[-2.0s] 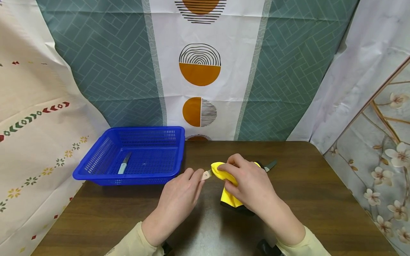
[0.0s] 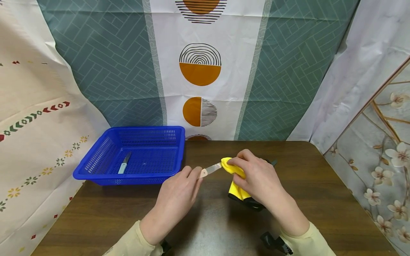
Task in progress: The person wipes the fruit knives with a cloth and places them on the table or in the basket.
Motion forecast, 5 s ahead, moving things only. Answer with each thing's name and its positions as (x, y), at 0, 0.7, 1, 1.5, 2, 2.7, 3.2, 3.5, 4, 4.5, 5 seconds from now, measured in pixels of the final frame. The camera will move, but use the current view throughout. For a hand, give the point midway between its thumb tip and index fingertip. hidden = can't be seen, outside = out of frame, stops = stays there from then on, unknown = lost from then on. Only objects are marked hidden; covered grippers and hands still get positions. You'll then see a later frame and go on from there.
pink-handled fruit knife: (204, 172) (203, 170) (201, 167) (191, 161) (178, 157) (147, 144) (135, 147) (135, 151) (135, 157) (135, 158) (134, 160)
yellow cloth with black trim: (242, 183) (247, 181) (247, 181) (245, 182) (237, 180) (218, 184) (213, 187) (214, 185) (216, 184) stops
left hand: (199, 176) (197, 174) (194, 171) (184, 167) (171, 165) (141, 153) (132, 154) (133, 160) (129, 167) (128, 169) (126, 170)
right hand: (232, 170) (238, 167) (237, 167) (236, 168) (228, 166) (206, 173) (200, 176) (201, 176) (204, 174) stops

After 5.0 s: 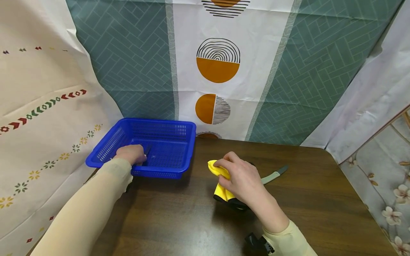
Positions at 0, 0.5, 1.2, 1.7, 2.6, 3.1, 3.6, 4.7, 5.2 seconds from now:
yellow cloth with black trim: (227, 185) (229, 184) (237, 187) (252, 193) (290, 201) (298, 204) (308, 207) (315, 209) (317, 210)
right hand: (217, 173) (218, 172) (226, 175) (242, 181) (277, 187) (287, 188) (297, 190) (305, 191) (308, 192)

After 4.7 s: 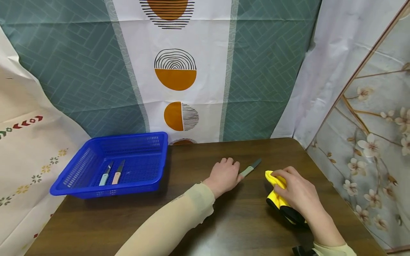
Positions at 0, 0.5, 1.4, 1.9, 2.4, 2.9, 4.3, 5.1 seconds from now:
yellow cloth with black trim: (283, 196) (285, 197) (285, 197) (285, 198) (284, 198) (276, 193) (237, 183) (219, 182)
green-handled fruit knife: (248, 170) (248, 170) (249, 170) (246, 170) (238, 170) (223, 168) (187, 179) (185, 176)
left hand: (238, 174) (242, 177) (242, 174) (238, 173) (231, 175) (216, 174) (177, 188) (178, 183)
right hand: (272, 181) (275, 181) (276, 182) (276, 182) (274, 182) (266, 178) (226, 169) (208, 169)

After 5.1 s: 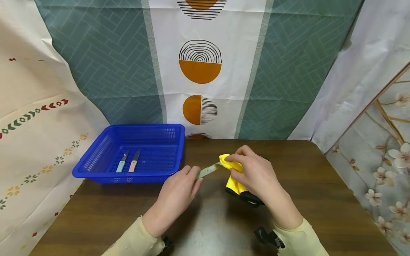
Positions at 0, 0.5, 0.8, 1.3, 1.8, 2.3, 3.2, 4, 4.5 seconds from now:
yellow cloth with black trim: (240, 180) (233, 183) (232, 184) (232, 184) (232, 185) (233, 184) (238, 181) (241, 179) (243, 178)
right hand: (229, 166) (221, 171) (218, 173) (217, 174) (218, 174) (220, 173) (226, 168) (230, 166) (233, 164)

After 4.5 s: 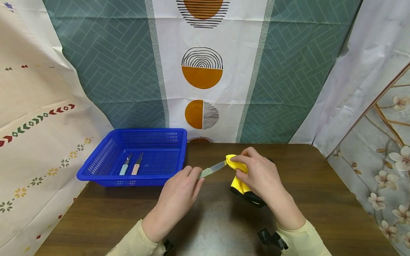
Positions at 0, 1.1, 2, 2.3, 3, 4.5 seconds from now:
yellow cloth with black trim: (245, 180) (240, 181) (233, 186) (234, 186) (236, 185) (246, 180)
right hand: (234, 166) (231, 167) (220, 176) (220, 176) (223, 174) (236, 166)

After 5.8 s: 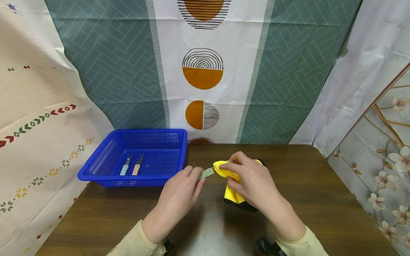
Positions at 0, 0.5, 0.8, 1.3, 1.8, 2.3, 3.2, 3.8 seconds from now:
yellow cloth with black trim: (238, 185) (237, 186) (237, 185) (240, 184) (244, 182) (248, 180) (252, 176) (252, 175)
right hand: (223, 174) (222, 177) (223, 176) (227, 173) (231, 170) (236, 167) (242, 161) (241, 160)

